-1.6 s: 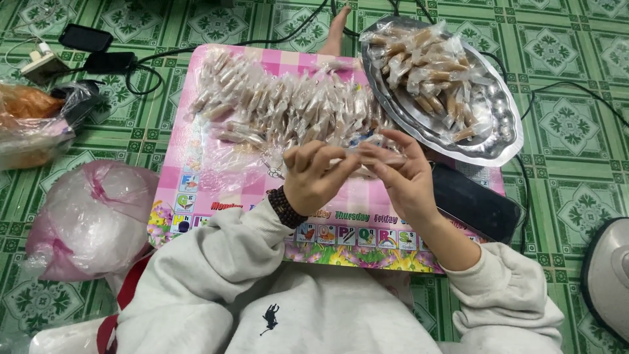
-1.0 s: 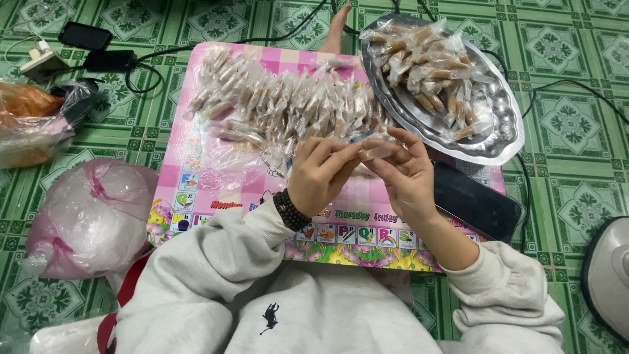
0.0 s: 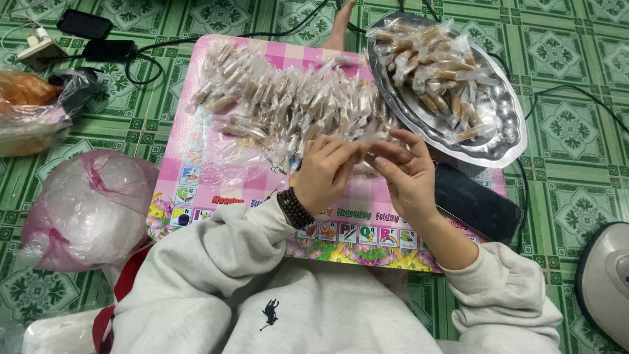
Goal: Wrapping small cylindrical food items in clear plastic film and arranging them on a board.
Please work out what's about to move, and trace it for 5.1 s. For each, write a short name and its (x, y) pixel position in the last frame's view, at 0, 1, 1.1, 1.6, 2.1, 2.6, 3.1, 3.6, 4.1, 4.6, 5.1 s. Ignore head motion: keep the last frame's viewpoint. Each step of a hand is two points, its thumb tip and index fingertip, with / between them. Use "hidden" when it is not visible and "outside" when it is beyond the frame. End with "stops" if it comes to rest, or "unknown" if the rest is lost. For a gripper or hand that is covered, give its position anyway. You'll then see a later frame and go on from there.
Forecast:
brown candy stick in clear film: (381, 148) (380, 147) (379, 146) (385, 150) (371, 157) (360, 162) (374, 157) (372, 154) (376, 152) (376, 153) (387, 161)
left hand: (355, 152)/(365, 144) (362, 163)/(369, 137) (360, 162)/(370, 137) (362, 164)/(376, 135) (352, 161)/(356, 154) (353, 162)/(352, 137) (369, 161)/(371, 164) (365, 154)/(364, 155) (368, 156)/(372, 151) (366, 153)/(370, 152) (357, 151)/(373, 149)
right hand: (380, 161)/(396, 132) (381, 162)/(393, 132) (379, 162)/(391, 134) (387, 154)/(390, 142) (380, 162)/(387, 143) (372, 169)/(373, 160) (379, 162)/(377, 156) (379, 158)/(371, 148) (385, 155)/(375, 150) (380, 156)/(371, 153) (369, 167)/(371, 149)

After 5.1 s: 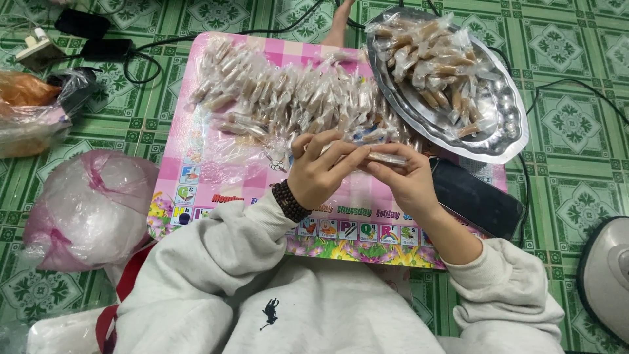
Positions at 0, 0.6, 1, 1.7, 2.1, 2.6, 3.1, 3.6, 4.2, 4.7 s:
brown candy stick in clear film: (385, 158) (390, 153) (382, 152) (374, 168) (373, 159) (371, 156) (366, 154) (362, 150) (340, 196) (342, 203)
left hand: (355, 149)/(371, 146) (363, 158)/(379, 139) (359, 160)/(370, 144) (358, 172)/(373, 161) (361, 162)/(357, 153) (363, 165)/(367, 151) (362, 163)/(365, 148) (349, 153)/(354, 141) (327, 197)/(336, 190) (341, 210)/(328, 207)
right hand: (367, 164)/(369, 146) (385, 154)/(378, 147) (384, 155)/(378, 153) (391, 155)/(377, 152) (395, 151)/(382, 146) (384, 148)/(374, 138) (365, 165)/(371, 128) (363, 176)/(374, 138) (348, 224)/(344, 203) (353, 204)/(351, 201)

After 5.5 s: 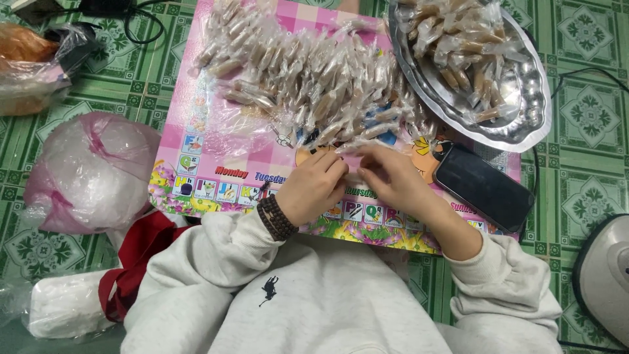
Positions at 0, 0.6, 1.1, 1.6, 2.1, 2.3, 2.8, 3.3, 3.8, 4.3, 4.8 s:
brown candy stick in clear film: (353, 177) (352, 176) (354, 176) (354, 175) (351, 172) (351, 170) (351, 167) (365, 165) (378, 153) stops
left hand: (344, 181)/(342, 172) (348, 166)/(345, 168) (349, 170)/(344, 171) (351, 169)/(344, 172) (348, 164)/(342, 164) (351, 168)/(343, 159) (348, 158)/(339, 162) (351, 155)/(361, 156) (368, 154)/(371, 135) (363, 157)/(365, 154) (371, 152)/(357, 149)
right hand: (362, 175)/(355, 161) (359, 179)/(357, 173) (357, 175)/(359, 170) (358, 179)/(358, 173) (357, 177)/(355, 169) (356, 176)/(355, 167) (354, 170)/(355, 159) (378, 171)/(366, 156) (392, 160)/(379, 146) (385, 162)/(383, 163) (392, 163)/(377, 152)

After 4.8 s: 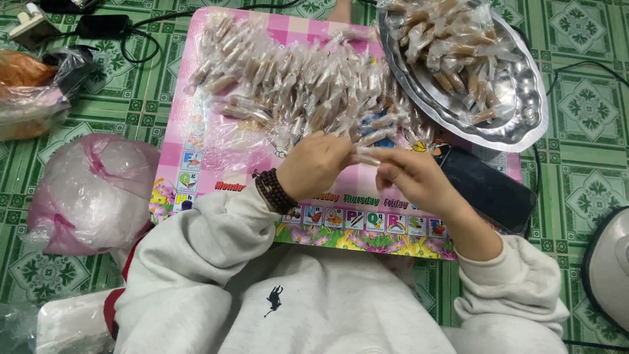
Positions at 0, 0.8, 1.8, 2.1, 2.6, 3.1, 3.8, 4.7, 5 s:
brown candy stick in clear film: (366, 157) (364, 155) (367, 159) (373, 161) (368, 157) (275, 95) hidden hidden hidden
brown candy stick in clear film: hidden hidden hidden hidden hidden hidden hidden (487, 89) (415, 112)
left hand: (360, 158)/(347, 156) (354, 159)/(360, 147) (355, 158)/(349, 156) (352, 166)/(379, 146) (353, 154)/(345, 160) (275, 100)/(284, 85) (302, 177)/(297, 176) (353, 200)/(369, 184) (374, 147)/(370, 105)
right hand: (383, 167)/(367, 157) (382, 159)/(370, 157) (381, 170)/(368, 151) (394, 156)/(392, 180) (388, 154)/(382, 147) (363, 123)/(369, 108) (425, 107)/(429, 118) (486, 92)/(484, 89) (426, 123)/(438, 115)

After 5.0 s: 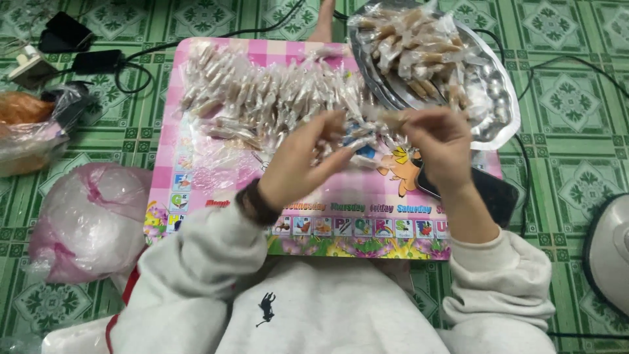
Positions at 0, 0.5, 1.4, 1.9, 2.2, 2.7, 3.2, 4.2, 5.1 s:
brown candy stick in clear film: (390, 117) (350, 145) (349, 154) (358, 158) (358, 158) (359, 163) (352, 171) (351, 209) (349, 206)
left hand: (351, 155)/(344, 115) (335, 136)/(342, 133) (346, 147)/(346, 140) (349, 159)/(365, 141) (351, 159)/(363, 146) (358, 175)/(361, 160) (351, 181)/(349, 170) (352, 226)/(348, 211) (347, 210)/(346, 206)
right hand: (402, 127)/(412, 119) (356, 161)/(357, 138) (355, 165)/(344, 156) (359, 162)/(349, 144) (369, 167)/(365, 134) (363, 159)/(361, 149) (352, 189)/(358, 170) (362, 206)/(358, 210) (355, 199)/(353, 190)

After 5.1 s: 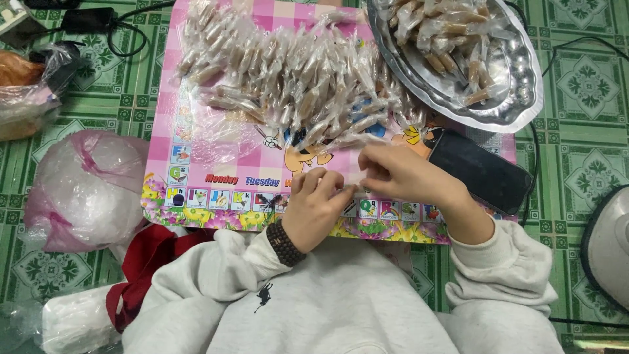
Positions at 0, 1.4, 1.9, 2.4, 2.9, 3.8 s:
brown candy stick in clear film: (358, 188) (349, 184) (347, 178) (347, 175) (362, 142) (366, 147)
left hand: (355, 192)/(355, 187) (344, 183)/(338, 181) (341, 178)/(338, 160) (335, 165)/(334, 164) (343, 142)/(349, 138) (350, 152)/(373, 137)
right hand: (364, 181)/(362, 171) (358, 190)/(355, 180) (356, 181)/(353, 173) (353, 179)/(352, 167) (377, 149)/(364, 135) (378, 149)/(388, 179)

